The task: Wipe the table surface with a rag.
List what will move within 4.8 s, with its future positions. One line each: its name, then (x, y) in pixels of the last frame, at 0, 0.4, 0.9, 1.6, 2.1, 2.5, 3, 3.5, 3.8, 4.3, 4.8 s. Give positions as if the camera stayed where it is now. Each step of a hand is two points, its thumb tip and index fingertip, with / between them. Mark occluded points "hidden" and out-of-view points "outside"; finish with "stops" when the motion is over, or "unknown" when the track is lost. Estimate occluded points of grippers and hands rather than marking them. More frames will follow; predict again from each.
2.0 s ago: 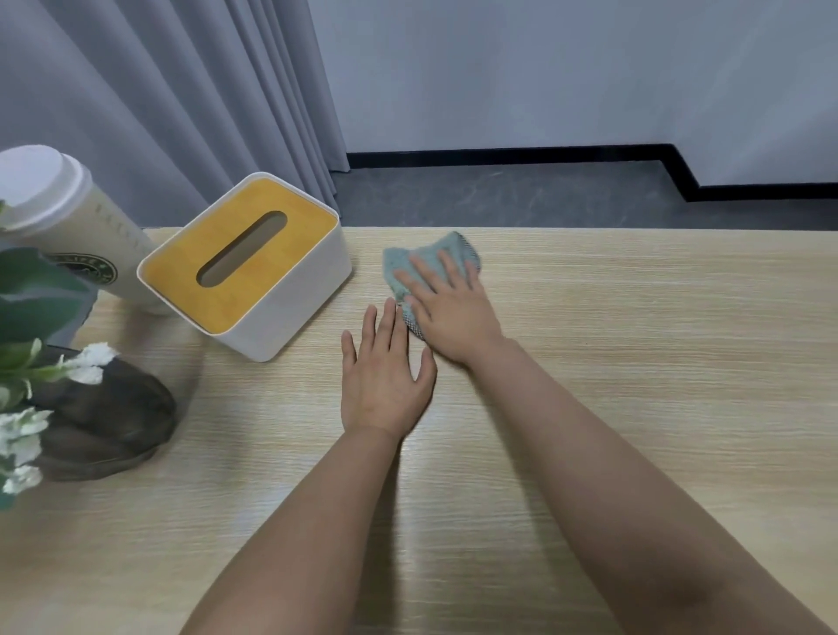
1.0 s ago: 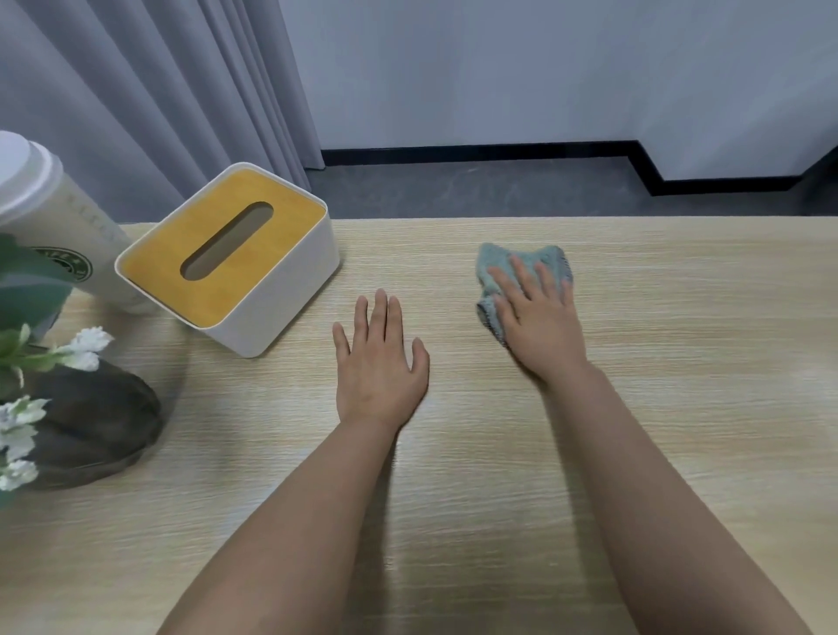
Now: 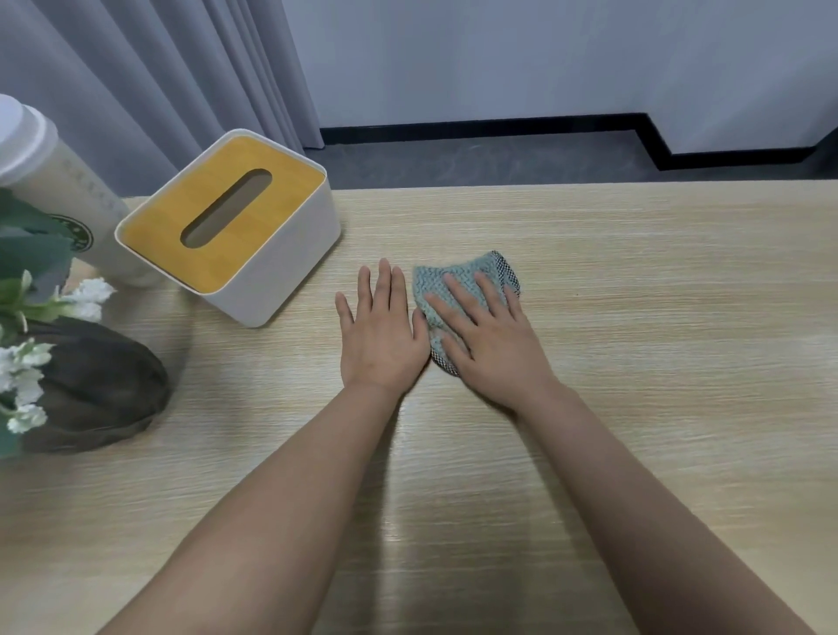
teal cleaning rag: (462, 296) (550, 295) (538, 327) (522, 348) (450, 434) (611, 421) (544, 430) (440, 501) (585, 487) (534, 531) (441, 615)
left hand: (413, 304)/(391, 261) (413, 304)/(391, 262) (412, 313)/(404, 272) (399, 474)/(386, 413) (388, 521)/(380, 455) (380, 551)/(376, 475) (374, 569)/(373, 492) (371, 583)/(369, 502) (370, 591)/(367, 512) (363, 629)/(359, 542) outside/(356, 560)
right hand: (442, 331)/(430, 288) (508, 306)/(522, 272) (503, 348)/(507, 304) (505, 376)/(495, 327) (437, 470)/(423, 412) (590, 450)/(583, 385) (522, 459)/(512, 399) (444, 537)/(412, 479) (568, 515)/(549, 443) (509, 563)/(499, 491) outside/(409, 577)

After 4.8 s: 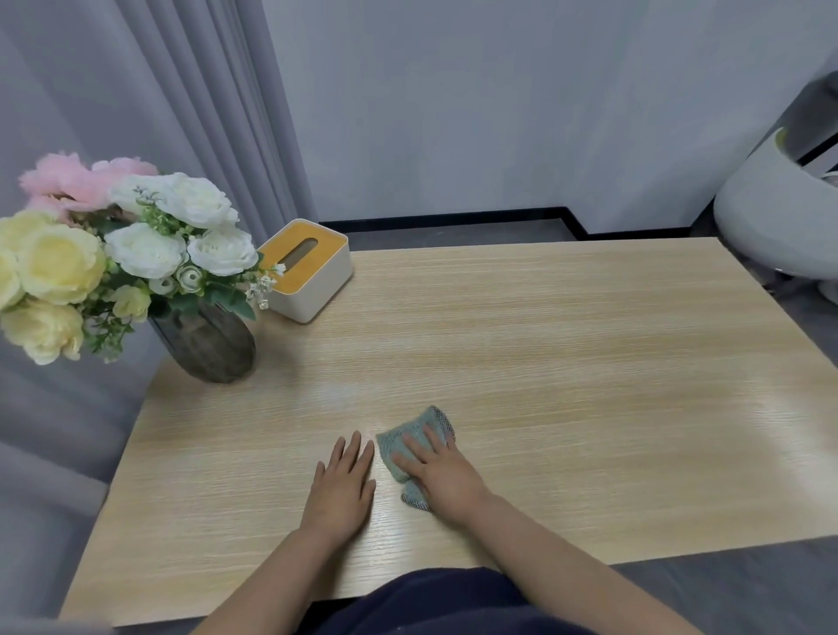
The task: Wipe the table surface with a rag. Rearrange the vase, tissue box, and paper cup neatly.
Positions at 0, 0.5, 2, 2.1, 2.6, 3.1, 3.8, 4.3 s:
teal cleaning rag: (415, 446) (500, 429) (417, 531) (429, 526) (438, 521) (505, 491) (484, 489) (484, 489)
left hand: (372, 473)/(368, 434) (376, 507)/(365, 464) (378, 579)/(368, 529) (377, 580)/(367, 529) (378, 577)/(369, 530) (380, 573)/(369, 524) (327, 516)/(314, 480) (210, 426)/(178, 408)
right hand: (410, 480)/(398, 441) (484, 454)/(480, 415) (417, 579)/(393, 555) (439, 560)/(413, 528) (442, 571)/(429, 550) (490, 519)/(481, 476) (374, 457)/(376, 415) (232, 385)/(259, 343)

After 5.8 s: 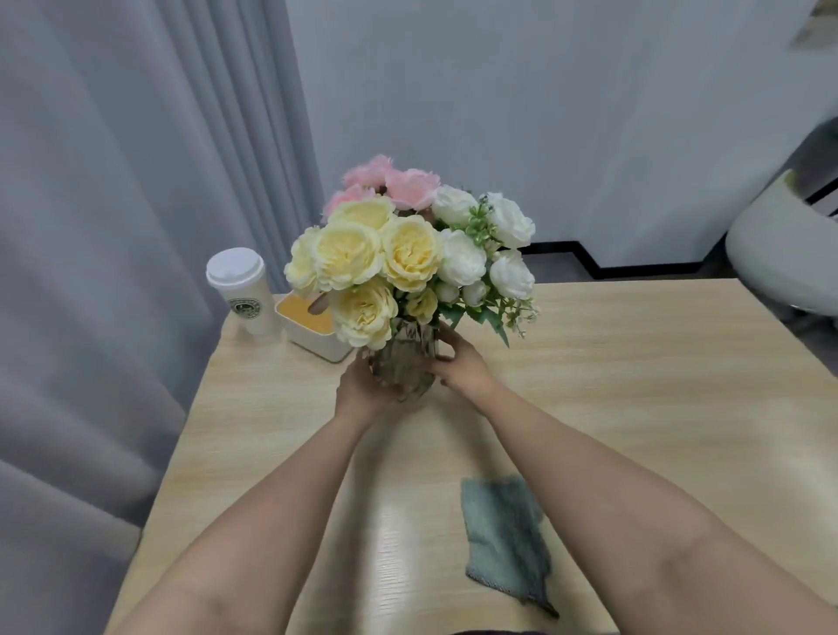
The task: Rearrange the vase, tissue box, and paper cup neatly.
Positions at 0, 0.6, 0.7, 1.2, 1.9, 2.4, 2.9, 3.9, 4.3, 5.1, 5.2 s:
dark glass vase with flowers: (406, 354) (632, 355) (653, 361) (702, 384) (697, 393) (709, 392) stops
white tissue box with yellow lid: (312, 326) (312, 326) (312, 326) (312, 326) (312, 326) (312, 326) (312, 326) (341, 317) (409, 320) (597, 352) (599, 353)
left hand: (417, 384)/(382, 346) (651, 384)/(617, 341) (679, 390)/(641, 348) (727, 408)/(699, 373) (719, 407)/(697, 388) (587, 410)/(564, 369) (384, 365)/(366, 331) (318, 320)/(302, 314) (383, 329)/(374, 313) (592, 360)/(573, 337) (596, 362)/(576, 339)
right hand: (426, 363)/(431, 325) (660, 360)/(673, 335) (684, 365)/(699, 343) (742, 385)/(757, 368) (738, 399)/(766, 382) (625, 409)/(637, 391) (435, 354)/(444, 332) (360, 327)/(361, 306) (441, 339)/(434, 313) (653, 375)/(639, 344) (655, 378)/(641, 346)

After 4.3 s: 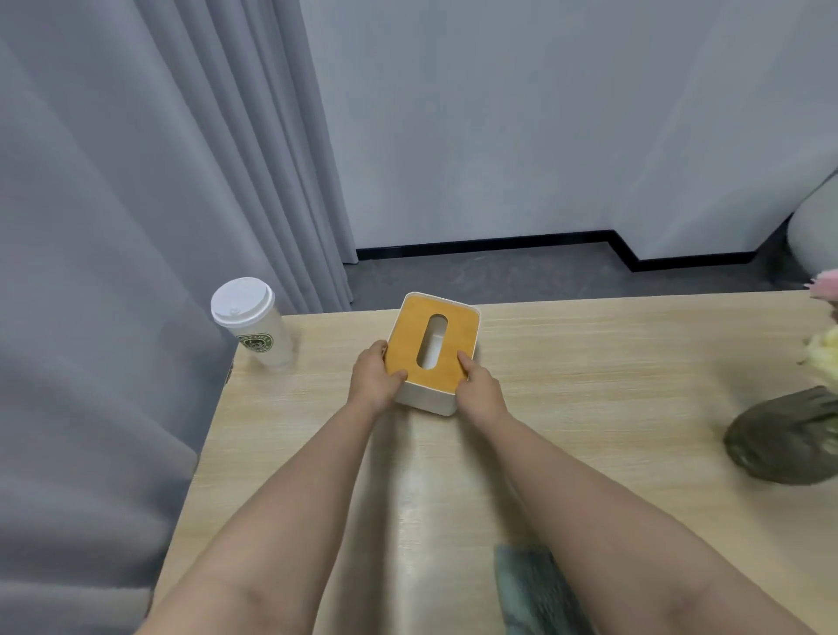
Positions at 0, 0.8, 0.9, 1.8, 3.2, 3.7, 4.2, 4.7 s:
white tissue box with yellow lid: (433, 351) (646, 387) (649, 389) (663, 390) stops
white lidded paper cup: (254, 323) (254, 323) (254, 323) (254, 323) (317, 322) (506, 333) (587, 353) (587, 355)
left hand: (404, 370)/(394, 350) (650, 410)/(624, 379) (654, 413)/(628, 381) (501, 417)/(472, 379) (313, 339)/(293, 318) (506, 348)/(484, 325) (592, 368)/(565, 344) (589, 378)/(550, 350)
right hand: (471, 383)/(462, 348) (725, 429)/(706, 388) (726, 432)/(708, 390) (555, 381)/(561, 352) (319, 295)/(324, 296) (536, 311)/(530, 312) (625, 334)/(619, 334) (630, 341)/(623, 340)

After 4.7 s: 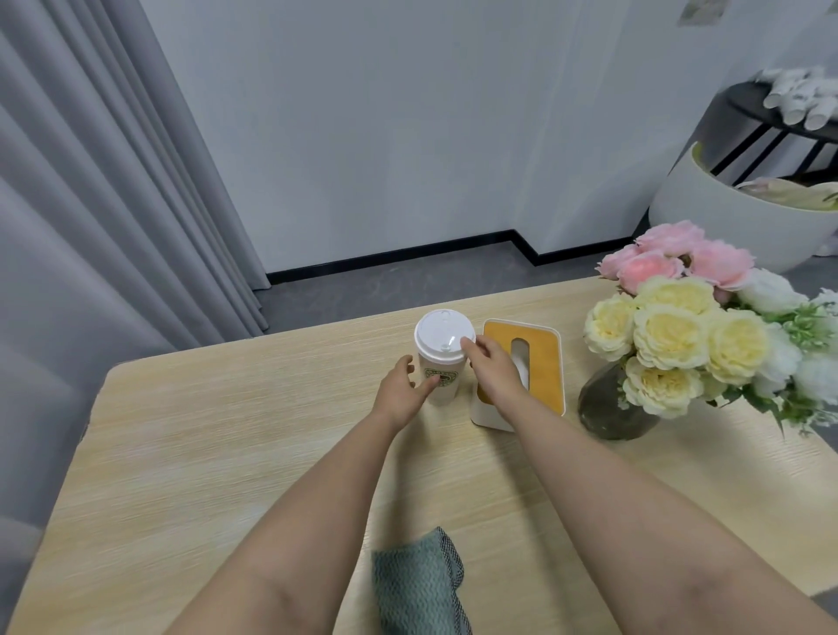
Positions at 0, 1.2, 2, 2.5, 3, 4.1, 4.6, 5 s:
teal cleaning rag: (419, 588) (437, 597) (331, 539) (301, 450) (264, 423) (239, 402) (213, 394) (241, 399)
left hand: (438, 375)/(408, 354) (385, 610)/(374, 574) (281, 535)/(291, 531) (253, 463)/(258, 452) (198, 403)/(207, 400) (118, 428)/(100, 446) (161, 351)/(177, 363) (177, 381)/(195, 363)
right hand: (465, 336)/(467, 335) (424, 600)/(444, 553) (335, 519)/(338, 529) (288, 421)/(292, 422) (237, 396)/(237, 388) (256, 338)/(255, 340) (159, 357)/(149, 369) (244, 380)/(258, 352)

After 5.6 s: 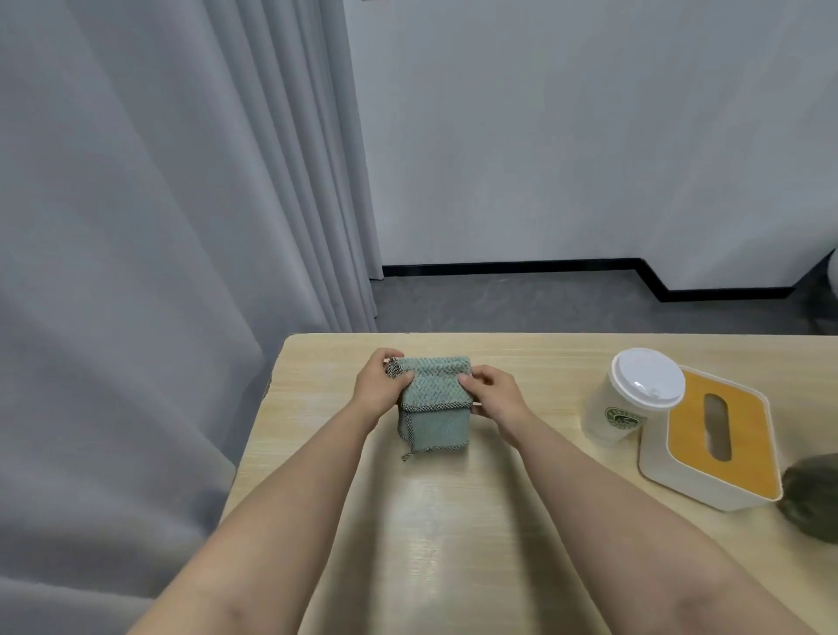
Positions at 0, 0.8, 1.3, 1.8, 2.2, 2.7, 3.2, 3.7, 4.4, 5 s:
teal cleaning rag: (433, 401) (417, 396) (430, 358) (387, 355) (466, 338) (494, 342) (452, 345) (393, 362) (394, 377) (393, 376)
left hand: (411, 375)/(404, 360) (374, 389)/(388, 376) (366, 387)/(363, 364) stops
right hand: (459, 377)/(459, 375) (434, 383)/(433, 373) (435, 361)/(438, 342) (381, 367)/(387, 345) (458, 344)/(475, 332) (487, 350)/(505, 338) (450, 353)/(461, 338) (392, 373)/(394, 353) (397, 387)/(396, 369) (391, 388)/(392, 370)

